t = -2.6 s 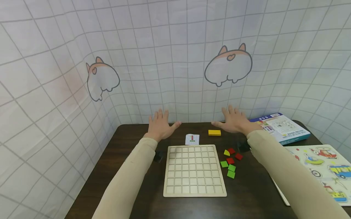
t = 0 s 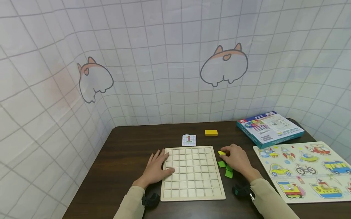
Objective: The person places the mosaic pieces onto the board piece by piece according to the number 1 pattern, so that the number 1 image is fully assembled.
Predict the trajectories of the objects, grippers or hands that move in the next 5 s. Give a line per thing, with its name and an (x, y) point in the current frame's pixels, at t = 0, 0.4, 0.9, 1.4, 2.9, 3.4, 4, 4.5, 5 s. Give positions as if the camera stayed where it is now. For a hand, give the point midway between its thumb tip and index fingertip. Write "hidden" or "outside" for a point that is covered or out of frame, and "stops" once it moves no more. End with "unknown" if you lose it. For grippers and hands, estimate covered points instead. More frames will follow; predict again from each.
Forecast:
yellow triangular mosaic piece: (222, 153) (222, 153) (215, 152) (200, 155) (183, 157) stops
right hand: (218, 151) (219, 152) (212, 151) (198, 154) (182, 155) (183, 155) (195, 151) (213, 145) (224, 144)

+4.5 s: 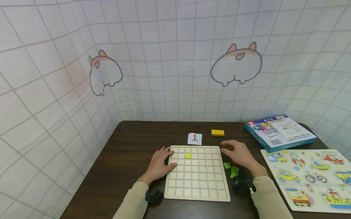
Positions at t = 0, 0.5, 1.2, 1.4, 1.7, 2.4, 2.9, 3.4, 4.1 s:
red square mosaic tile: (236, 153) (236, 153) (235, 153) (234, 152) (233, 151) (231, 151) (224, 150) (210, 152) (199, 155)
right hand: (219, 145) (230, 145) (232, 151) (231, 150) (230, 150) (229, 150) (223, 148) (207, 151) (196, 153)

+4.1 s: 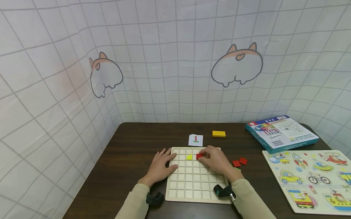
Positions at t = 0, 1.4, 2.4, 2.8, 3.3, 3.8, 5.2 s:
red square mosaic tile: (243, 161) (243, 161) (243, 161) (243, 161) (243, 161) (242, 160) (235, 155)
right hand: (197, 154) (194, 155) (220, 146) (228, 145) (232, 151) (239, 156) (231, 153)

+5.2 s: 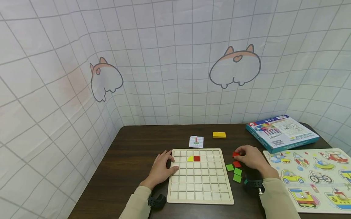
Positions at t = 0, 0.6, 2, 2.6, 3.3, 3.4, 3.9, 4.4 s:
red square mosaic tile: (236, 155) (224, 153) (201, 162) (198, 164) stops
right hand: (232, 153) (221, 151) (199, 160) (196, 162) (195, 163) (195, 163) (198, 160) (212, 153)

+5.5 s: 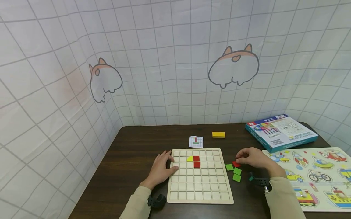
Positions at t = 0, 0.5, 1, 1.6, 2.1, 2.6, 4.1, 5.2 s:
red square mosaic tile: (236, 164) (236, 164) (235, 159) (233, 157) (227, 154) (218, 157) (201, 167) (198, 170)
right hand: (234, 157) (234, 161) (233, 157) (232, 156) (225, 153) (215, 156) (200, 165) (197, 167)

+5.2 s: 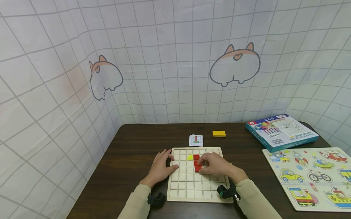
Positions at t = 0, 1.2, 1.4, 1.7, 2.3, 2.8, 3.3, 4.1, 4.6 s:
right hand: (197, 166) (197, 168) (198, 168) (198, 168) (211, 154) (226, 155) (227, 163) stops

